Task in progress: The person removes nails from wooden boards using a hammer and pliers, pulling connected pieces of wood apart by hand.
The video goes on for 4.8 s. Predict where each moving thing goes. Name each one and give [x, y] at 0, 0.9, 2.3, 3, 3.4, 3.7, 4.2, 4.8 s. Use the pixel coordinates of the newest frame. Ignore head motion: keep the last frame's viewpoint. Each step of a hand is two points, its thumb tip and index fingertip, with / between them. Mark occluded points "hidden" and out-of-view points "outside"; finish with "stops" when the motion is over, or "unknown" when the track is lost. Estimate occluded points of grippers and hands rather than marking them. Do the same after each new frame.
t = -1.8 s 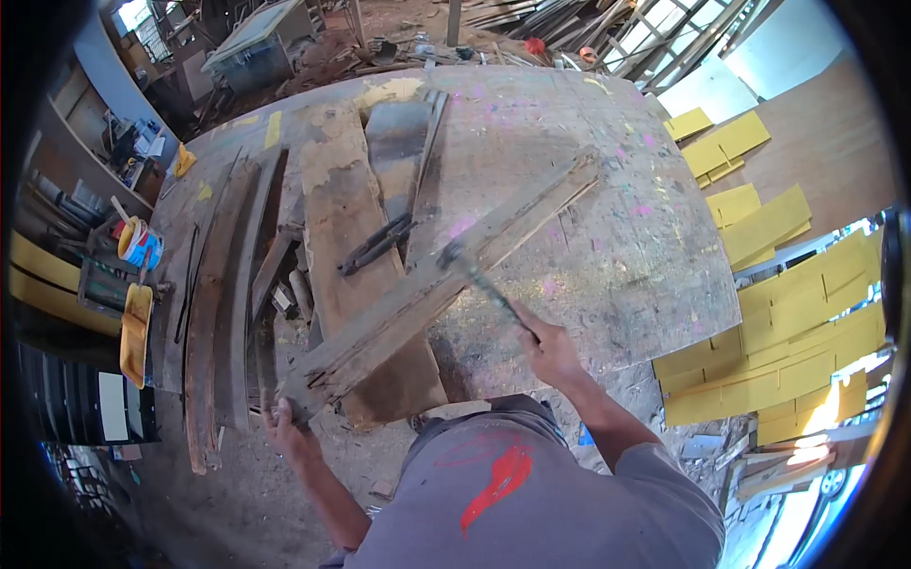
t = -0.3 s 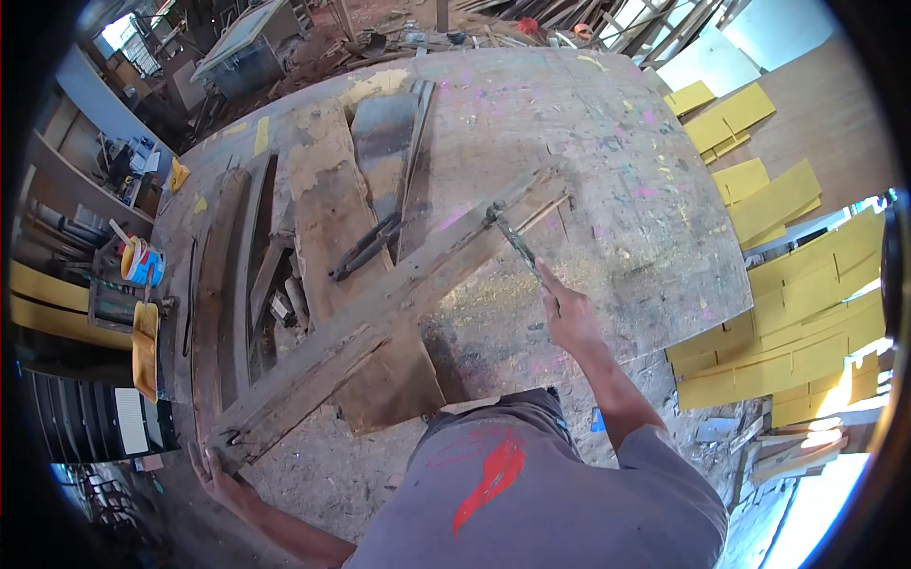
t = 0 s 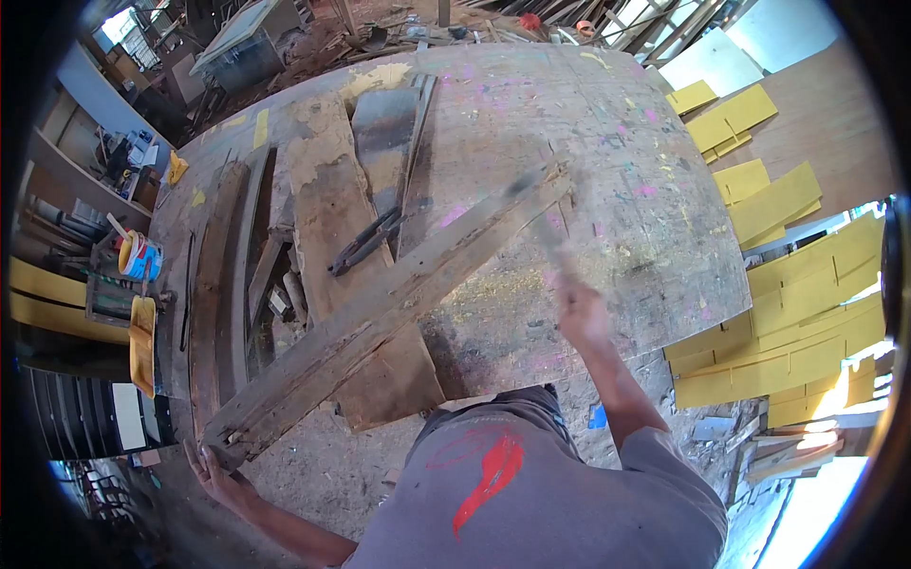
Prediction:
long weathered wooden plank: [397, 296] [403, 298] [410, 293] [411, 287] [407, 295] [402, 295] [377, 318] [335, 355]
claw hammer: [548, 235] [534, 244] [619, 167] [562, 204] [558, 204] [559, 206] [606, 254] [545, 311]
left hand: [204, 451]/[188, 439] [221, 452]/[208, 440] [215, 452]/[201, 439] [214, 450]/[200, 437] [213, 449]/[198, 437] [215, 449]/[198, 438] [217, 458]/[197, 443] [204, 459]/[183, 444]
right hand: [563, 283]/[566, 252] [560, 293]/[559, 261] [612, 220]/[624, 196] [577, 240]/[576, 214] [572, 244]/[573, 215] [574, 242]/[569, 215] [602, 296]/[617, 270] [470, 286]/[469, 272]

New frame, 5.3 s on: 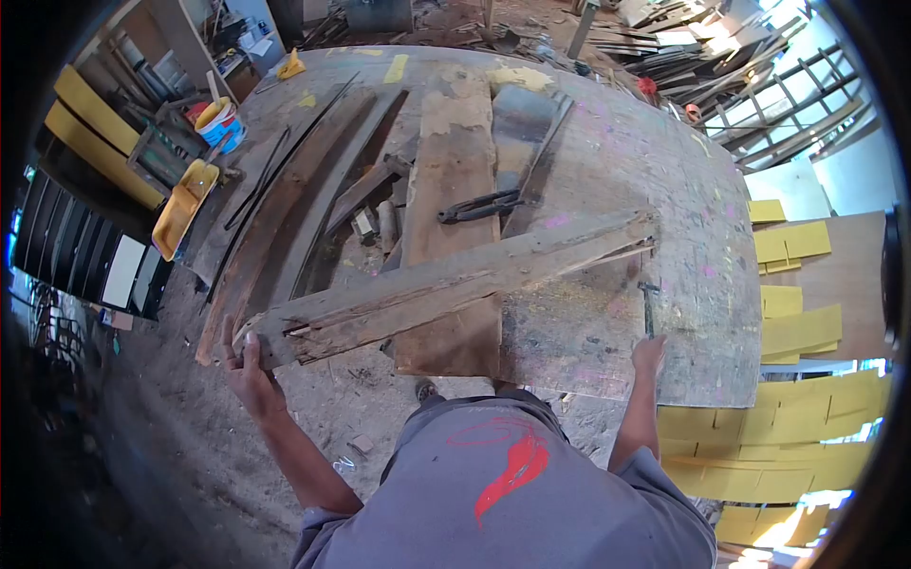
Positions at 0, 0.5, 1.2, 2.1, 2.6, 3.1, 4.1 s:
long weathered wooden plank: [453, 284] [465, 277] [477, 276] [479, 273] [477, 273] [478, 277] [511, 325]
claw hammer: [649, 313] [591, 272] [671, 242] [623, 252] [597, 265] [611, 279] [652, 335]
left hand: [252, 335]/[230, 314] [237, 330]/[212, 303] [240, 335]/[216, 311] [243, 331]/[221, 308] [243, 330]/[221, 308] [246, 329]/[225, 306] [224, 406]/[211, 383]
right hand: [643, 334]/[655, 338] [616, 312]/[618, 283] [666, 298]/[682, 264] [636, 296]/[637, 271] [621, 304]/[625, 270] [622, 312]/[632, 289] [579, 301]/[590, 252]

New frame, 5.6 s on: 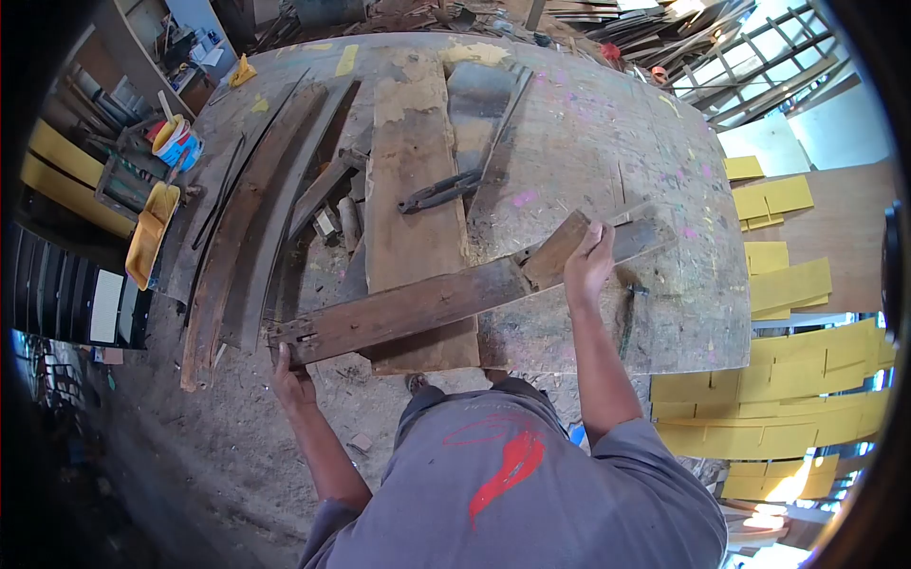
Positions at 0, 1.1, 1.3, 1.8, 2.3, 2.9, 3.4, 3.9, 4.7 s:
claw hammer: [626, 316] [641, 307] [600, 310] [622, 290] [632, 272] [551, 319] [567, 358] [524, 351] [577, 310]
small wooden block: [555, 248] [708, 245] stops
right hand: [594, 222]/[593, 219] [633, 323]/[648, 328] [591, 346]/[603, 338] [617, 321]/[631, 323] [626, 301]/[638, 301] [557, 345]/[570, 336] [563, 380]/[574, 376] [545, 376]/[542, 357] [591, 306]/[575, 320]

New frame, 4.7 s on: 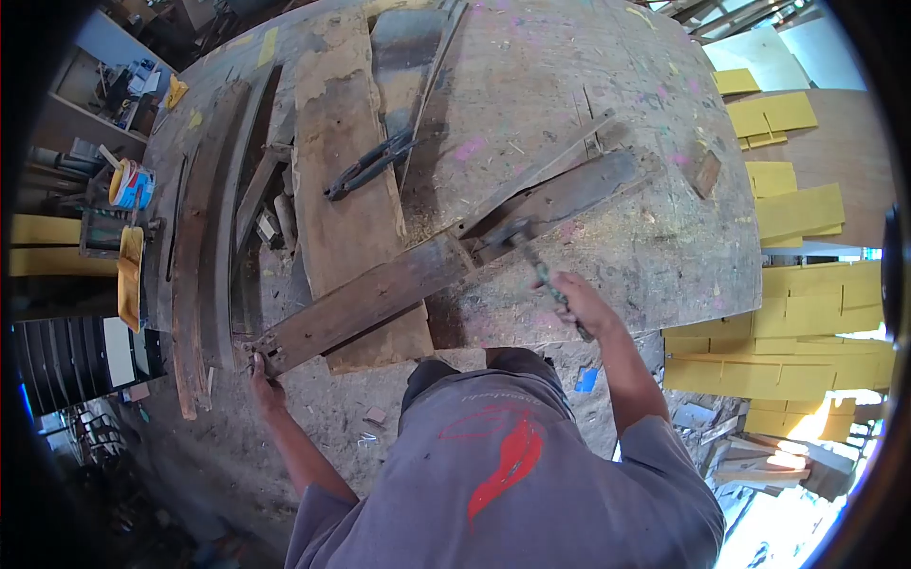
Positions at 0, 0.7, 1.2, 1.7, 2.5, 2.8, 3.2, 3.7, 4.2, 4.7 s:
long weathered wooden plank: [441, 260] [435, 268] [431, 270] [429, 270] [408, 269] [406, 273] [406, 274] [404, 273] [428, 270] [422, 276]
claw hammer: [544, 275] [532, 265] [527, 286] [523, 301] [503, 319] [550, 348] [559, 348] [531, 342] [545, 306] [524, 362]
left hand: [256, 354]/[257, 349] [251, 353]/[249, 345] [251, 353]/[252, 346] [252, 353]/[253, 346] [212, 362]/[208, 346] [212, 366]/[210, 351] [211, 367]/[209, 354] [209, 365]/[209, 352] [238, 359]/[243, 354] [257, 375]/[260, 375]
right hand: [556, 272]/[540, 289] [545, 256]/[531, 276] [538, 306]/[544, 283] [528, 332]/[543, 309] [536, 345]/[549, 313] [548, 362]/[580, 330] [544, 354]/[570, 322] [546, 357]/[566, 328] [556, 334]/[569, 314] [437, 183]/[419, 152]

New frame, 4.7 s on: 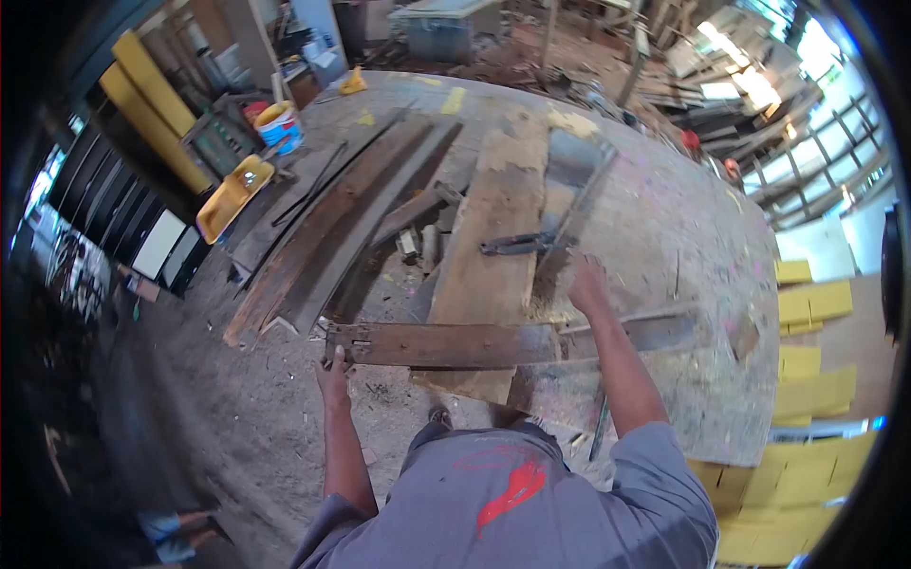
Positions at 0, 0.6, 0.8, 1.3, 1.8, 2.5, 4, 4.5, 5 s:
long weathered wooden plank: [520, 344] [523, 344] [523, 344] [523, 344] [523, 344] [540, 345] stops
black pincer pliers: [518, 245] [522, 251] [531, 258] [559, 277] [600, 324] [577, 325] [607, 324] [612, 328] [579, 337]
left hand: [340, 348]/[337, 351] [329, 405]/[329, 405] [328, 357]/[328, 357] [449, 353]/[449, 352] [538, 357]/[540, 345] [563, 343]/[557, 339] [545, 368]/[545, 331] stops
right hand: [574, 277]/[572, 250] [545, 271]/[548, 250] [537, 253]/[549, 246] [622, 260]/[605, 259] [641, 299]/[612, 299] [585, 319]/[567, 321] [633, 303]/[626, 297] [635, 320]/[628, 309] [587, 333]/[582, 333]

